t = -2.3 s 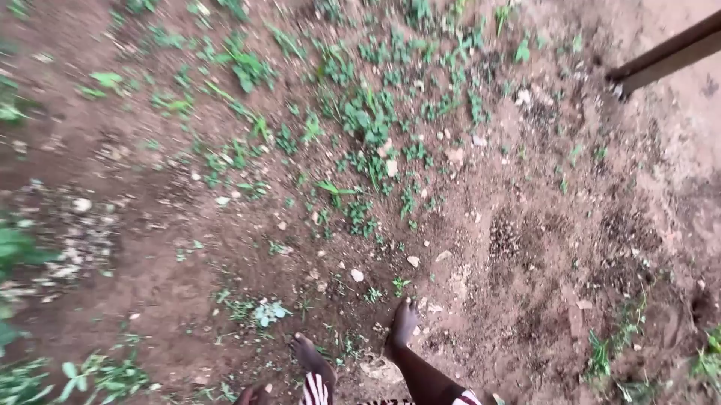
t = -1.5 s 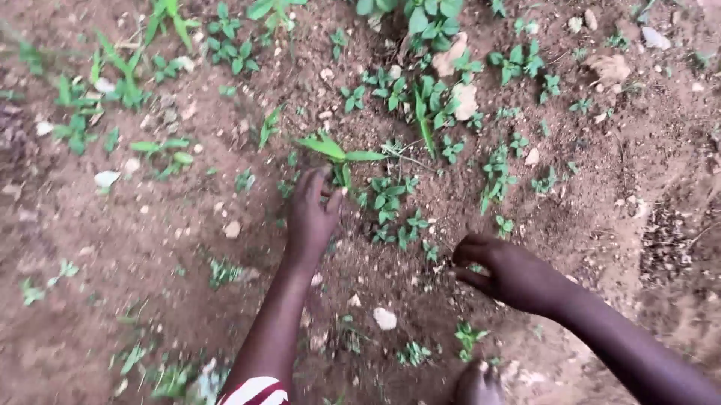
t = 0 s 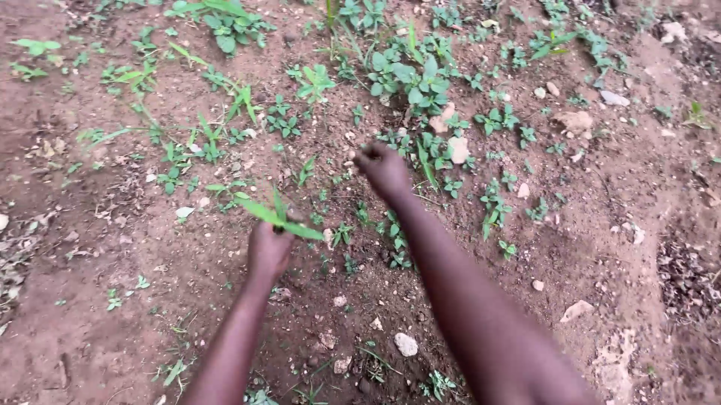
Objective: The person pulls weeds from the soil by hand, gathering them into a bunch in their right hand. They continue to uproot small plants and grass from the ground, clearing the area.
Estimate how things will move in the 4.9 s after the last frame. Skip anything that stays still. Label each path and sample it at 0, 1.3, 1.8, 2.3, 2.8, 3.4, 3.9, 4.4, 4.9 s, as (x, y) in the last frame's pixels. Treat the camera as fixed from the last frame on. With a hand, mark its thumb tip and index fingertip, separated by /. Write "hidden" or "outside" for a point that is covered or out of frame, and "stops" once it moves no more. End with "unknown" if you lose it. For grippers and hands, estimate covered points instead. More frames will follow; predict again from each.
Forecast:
bunch of weeds with long grass blades: (278, 219) (303, 216) (294, 249) (296, 239) (320, 246) (354, 201) (360, 207) (399, 212) (421, 215)
left hand: (295, 235)/(292, 224) (320, 221)/(317, 217) (317, 251)/(306, 246) (325, 246)/(312, 235) (330, 265)/(324, 253) (364, 201)/(368, 198) (381, 217)/(377, 214) (383, 219)/(392, 214) (384, 214)/(391, 214)
right hand: (352, 168)/(355, 169) (385, 197)/(388, 190) (327, 214)/(322, 194) (353, 201)/(352, 194) (393, 231)/(395, 210) (403, 225)/(398, 216) (410, 189)/(406, 181) (478, 210)/(470, 209) (490, 202)/(486, 200)

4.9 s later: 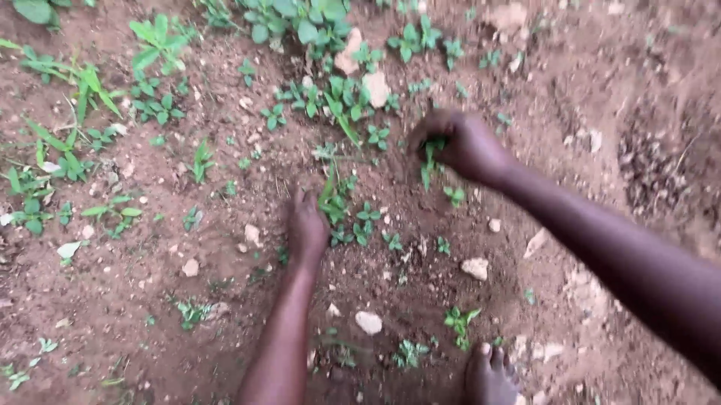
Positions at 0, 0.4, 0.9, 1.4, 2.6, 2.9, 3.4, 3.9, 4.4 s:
bunch of weeds with long grass blades: (331, 198) (320, 219) (360, 215) (392, 246) (323, 243) (321, 239) (500, 181) (536, 174) (528, 184)
left hand: (309, 194)/(320, 191) (323, 234)/(317, 208) (355, 226)/(360, 208) (385, 251)/(389, 235) (340, 248)/(332, 236) (336, 247)/(328, 236) (482, 197)/(475, 162) (329, 223)/(316, 201) (316, 208)/(315, 199)
right hand: (420, 156)/(413, 155) (449, 162)/(447, 158) (484, 187)/(484, 182) (466, 170)/(464, 165) (464, 197)/(466, 194) (463, 197)/(465, 187) (516, 161)/(497, 161) (551, 145)/(525, 146) (545, 150)/(517, 160)

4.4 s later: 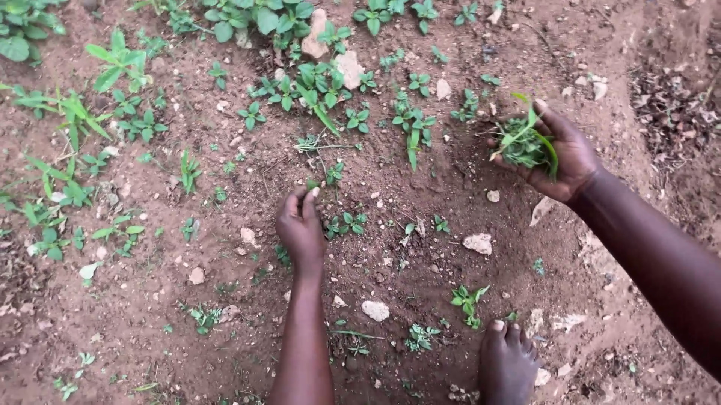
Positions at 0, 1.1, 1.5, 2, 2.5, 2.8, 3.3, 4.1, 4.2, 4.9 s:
bunch of weeds with long grass blades: (525, 142) (510, 125) (510, 134) (463, 132) (488, 130) (500, 128) (500, 127) (516, 126) (513, 125) (503, 123)
handful of small leafy weeds: hidden hidden hidden hidden hidden hidden (464, 302) (290, 212) (293, 203) (336, 232)
left hand: (309, 197)/(308, 189) (357, 228)/(354, 214) (344, 230)/(353, 219) (454, 165)/(459, 140) (438, 227)/(438, 216) (430, 233)/(433, 229) (467, 288)/(467, 291) (301, 209)/(297, 203) (301, 203)/(291, 196) (329, 235)/(333, 225)
right hand: (539, 101)/(511, 118) (528, 80)/(513, 95) (522, 92)/(507, 108) (476, 95)/(454, 114) (498, 97)/(491, 105) (511, 93)/(505, 103) (511, 97)/(496, 104) (525, 90)/(511, 98) (524, 90)/(510, 98) (515, 89)/(503, 98)

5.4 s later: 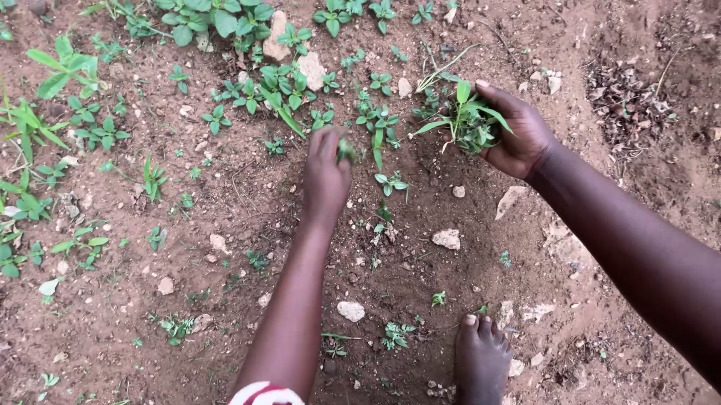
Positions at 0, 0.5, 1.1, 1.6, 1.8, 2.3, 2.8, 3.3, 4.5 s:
bunch of weeds with long grass blades: (470, 121) (479, 121) (473, 120) (473, 119) (476, 118) (478, 119) (476, 119) (482, 117) (503, 112)
handful of small leafy weeds: (345, 150) (373, 119) (372, 146) (364, 150) (381, 122) (372, 139) (393, 185) (328, 118) (404, 106)
left hand: (344, 159)/(348, 131) (361, 111)/(372, 103) (381, 157)/(373, 137) (368, 154)/(368, 146) (383, 132)/(383, 97) (370, 141)/(378, 130) (393, 186)/(391, 170) (321, 129)/(314, 100) (398, 121)/(393, 94)
right hand: (486, 88)/(470, 94) (495, 86)/(479, 91) (486, 86)/(476, 91) (484, 84)/(475, 91) (488, 83)/(480, 90) (492, 83)/(483, 91) (488, 80)/(483, 91) (493, 81)/(486, 89) (521, 78)/(507, 88)

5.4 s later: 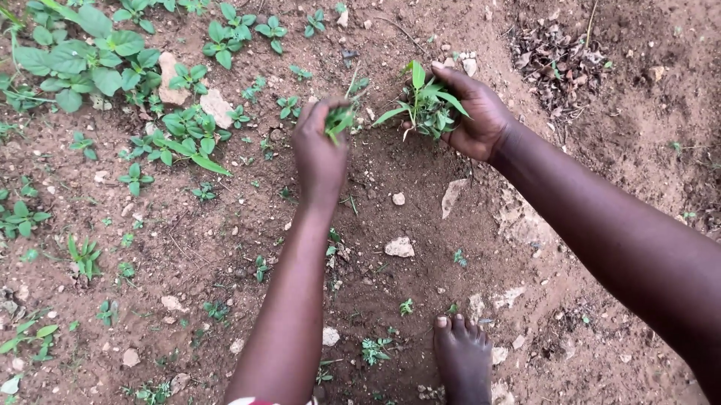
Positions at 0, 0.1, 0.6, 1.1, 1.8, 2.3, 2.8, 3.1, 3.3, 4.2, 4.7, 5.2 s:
handful of small leafy weeds: (340, 119) (355, 109) (321, 107) (295, 121) (284, 93) (249, 114) (242, 105) (263, 97) (243, 105) (250, 151) (273, 152) (289, 154)
left hand: (340, 126)/(349, 105) (351, 94)/(358, 80) (313, 112)/(323, 89) (275, 128)/(300, 108) (269, 98)/(280, 73) (229, 120)/(241, 105) (237, 113)/(248, 101) (247, 77)/(254, 83) (239, 105)/(247, 89) (237, 155)/(244, 143) (271, 155)/(266, 136) (281, 162)/(280, 146)
right hand: (434, 71)/(426, 81) (432, 73)/(423, 82) (434, 71)/(422, 81) (435, 71)/(426, 81) (436, 74)/(427, 83) (434, 73)/(426, 83) (431, 71)/(423, 82) (433, 76)/(420, 87) (433, 75)/(418, 85) (421, 71)/(416, 83) stops

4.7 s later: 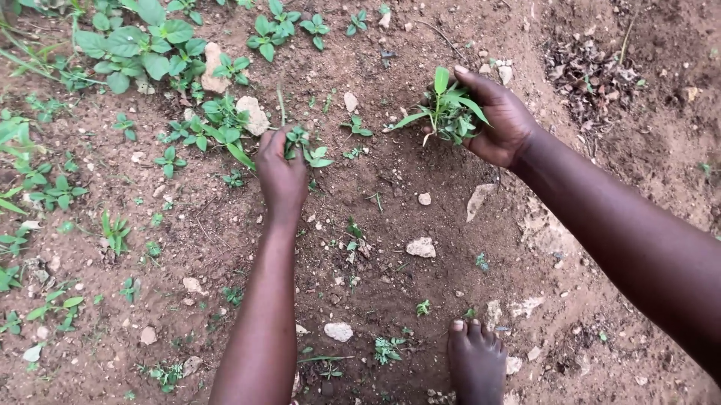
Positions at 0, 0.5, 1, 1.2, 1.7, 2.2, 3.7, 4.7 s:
bunch of weeds with long grass blades: (449, 113) (449, 112) (449, 112) (441, 116) (422, 118) (660, 14) (594, 61) (594, 61)
handful of small leafy weeds: (301, 144) (316, 147) (352, 115) (356, 131) hidden hidden hidden hidden
left hand: (298, 147)/(295, 128) (307, 153)/(308, 138) (364, 120)/(355, 95) (362, 140)/(364, 118) (439, 159)/(444, 129) (327, 191)/(307, 174) (263, 196)/(263, 188) (257, 247)/(247, 237)
right hand: (456, 70)/(444, 79) (459, 71)/(448, 81) (457, 70)/(447, 80) (454, 77)/(435, 87) (425, 90)/(397, 106) (456, 311)/(461, 292) (382, 174)/(383, 170) (341, 164)/(333, 160)

